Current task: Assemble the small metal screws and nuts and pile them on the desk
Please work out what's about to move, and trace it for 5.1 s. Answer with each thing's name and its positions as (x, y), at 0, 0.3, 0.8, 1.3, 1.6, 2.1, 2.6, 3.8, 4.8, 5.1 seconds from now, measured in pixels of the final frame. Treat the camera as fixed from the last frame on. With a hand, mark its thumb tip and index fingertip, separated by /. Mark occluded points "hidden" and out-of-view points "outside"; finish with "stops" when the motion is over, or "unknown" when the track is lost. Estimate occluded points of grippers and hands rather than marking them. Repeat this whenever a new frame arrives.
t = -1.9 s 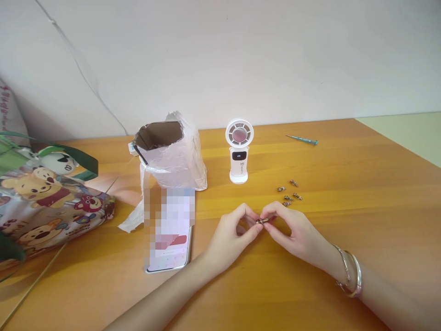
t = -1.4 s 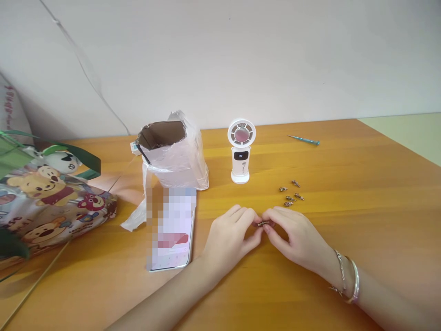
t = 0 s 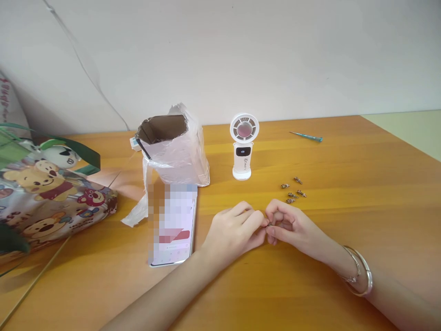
left hand: (261, 223)/(259, 226) (260, 224)/(265, 223) (265, 222)/(264, 228) (265, 219)/(260, 226) (265, 221)/(259, 226) (263, 221)/(258, 226) (263, 221)/(261, 222) (269, 220)/(266, 227) (271, 219)/(267, 236) (271, 218)/(267, 234)
right hand: (266, 229)/(272, 226) (270, 224)/(272, 224) (272, 225)/(267, 224) (268, 220)/(270, 229) (263, 221)/(267, 229) (262, 221)/(266, 229) (270, 225)/(264, 223) (271, 227)/(272, 226) (276, 220)/(273, 228) (274, 219)/(273, 229)

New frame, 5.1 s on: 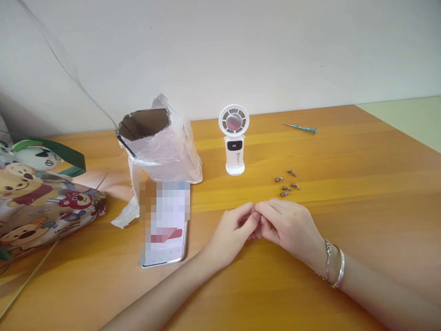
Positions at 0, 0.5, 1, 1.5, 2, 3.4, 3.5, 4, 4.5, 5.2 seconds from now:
small metal screw and nut assembly: (262, 214) (260, 213) (258, 211) (261, 221) (259, 218) hidden hidden (260, 219) (261, 225) (262, 218)
left hand: (262, 213)/(259, 230) (261, 217)/(263, 231) (256, 216)/(258, 228) (253, 226)/(254, 234) (251, 219)/(255, 234) (257, 221)/(260, 236) (256, 221)/(260, 236) (255, 224)/(259, 234) (253, 231)/(250, 240) (256, 219)/(258, 238)
right hand: (267, 214)/(265, 224) (266, 216)/(264, 228) (262, 216)/(257, 217) (264, 225)/(262, 227) (262, 222)/(256, 219) (263, 215)/(265, 226) (264, 215)/(265, 226) (265, 225)/(259, 220) (269, 228)/(265, 228) (264, 221)/(261, 223)

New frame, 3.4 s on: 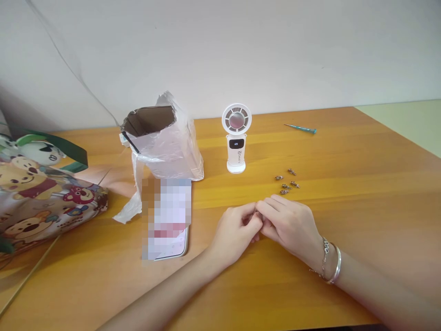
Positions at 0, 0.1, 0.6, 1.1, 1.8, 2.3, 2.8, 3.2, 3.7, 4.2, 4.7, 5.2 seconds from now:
small metal screw and nut assembly: hidden hidden (261, 215) (262, 221) (263, 214) (264, 211) (265, 211) (265, 211) (265, 211) (268, 221) (262, 220) (264, 212)
left hand: (258, 217)/(260, 232) (257, 217)/(261, 231) (256, 219)/(259, 230) (253, 227)/(251, 236) (257, 215)/(258, 234) (260, 209)/(262, 229) (264, 211)/(264, 230) (263, 210)/(264, 229) (265, 212)/(266, 227) (266, 215)/(260, 238) (261, 207)/(257, 240) (262, 210)/(263, 230)
right hand: (264, 211)/(266, 222) (265, 211)/(266, 221) (265, 221)/(260, 216) (269, 224)/(265, 223) (264, 217)/(261, 218) (265, 216)/(262, 215) (269, 211)/(269, 218) (270, 210)/(266, 220) (268, 217)/(261, 214) (268, 222)/(267, 222) (267, 221)/(265, 220) (271, 213)/(275, 225)

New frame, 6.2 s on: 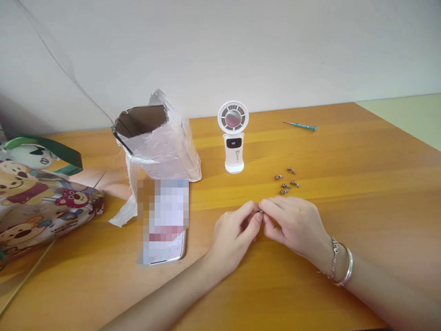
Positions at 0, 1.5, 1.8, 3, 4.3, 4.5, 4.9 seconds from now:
right hand: (270, 212)/(270, 220) (268, 218)/(263, 219) (267, 221)/(265, 222) (268, 222)/(263, 219) (266, 220)/(264, 219) (266, 214)/(264, 215) (266, 213)/(264, 220)

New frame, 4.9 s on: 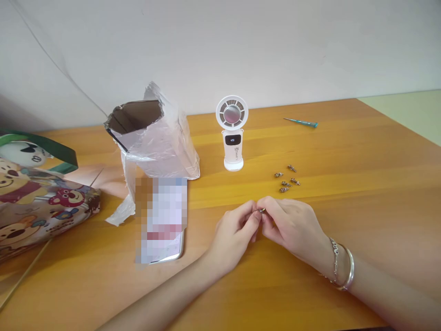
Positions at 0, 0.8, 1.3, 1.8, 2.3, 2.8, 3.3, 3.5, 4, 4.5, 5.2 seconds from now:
small metal screw and nut assembly: (262, 211) (263, 211) (263, 214) (263, 215) (263, 218) (261, 214) (253, 208) (248, 206) (249, 207) (252, 211) (252, 211)
left hand: (260, 211)/(258, 229) (260, 211)/(255, 232) (259, 216)/(259, 231) (259, 217)/(259, 232) (256, 222)/(262, 231) (254, 221)/(260, 230) (251, 214)/(250, 223) (247, 210)/(244, 215) (244, 212)/(241, 210) (246, 214)/(243, 214) (251, 215)/(244, 217)
right hand: (266, 211)/(264, 219) (265, 212)/(261, 212) (268, 214)/(263, 215) (267, 218)/(261, 216) (267, 219)/(262, 222) (266, 216)/(262, 219) (269, 204)/(267, 202) (267, 200)/(268, 199) (260, 210)/(261, 205) (256, 214)/(254, 214) (259, 215)/(256, 214)

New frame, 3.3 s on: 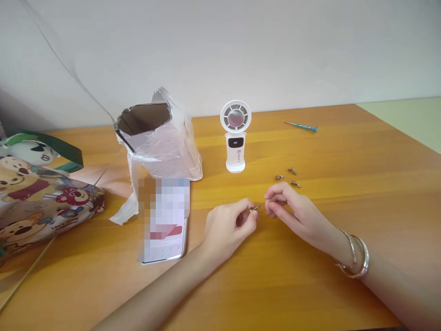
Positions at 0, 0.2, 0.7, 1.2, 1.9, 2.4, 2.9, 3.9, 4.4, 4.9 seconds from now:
small metal screw and nut assembly: (255, 209) (250, 207) (251, 208) (254, 212) (254, 212) (254, 213) (254, 212) (254, 210) (278, 176) (285, 178)
left hand: (253, 214)/(252, 223) (248, 211)/(245, 216) (246, 213)/(243, 211) (248, 215)/(245, 215) (253, 215)/(245, 217) (253, 214)/(242, 219) (253, 214)/(244, 216) (253, 214)/(245, 214) (245, 209)/(248, 211) (242, 211)/(246, 214)
right hand: (271, 205)/(269, 203) (269, 201)/(270, 200) (261, 211)/(263, 206) (258, 215)/(256, 214) (260, 216)/(257, 215) (258, 215)/(258, 215) (258, 213)/(260, 212) (260, 212)/(258, 210) (284, 180)/(284, 183) (292, 178)/(292, 180)

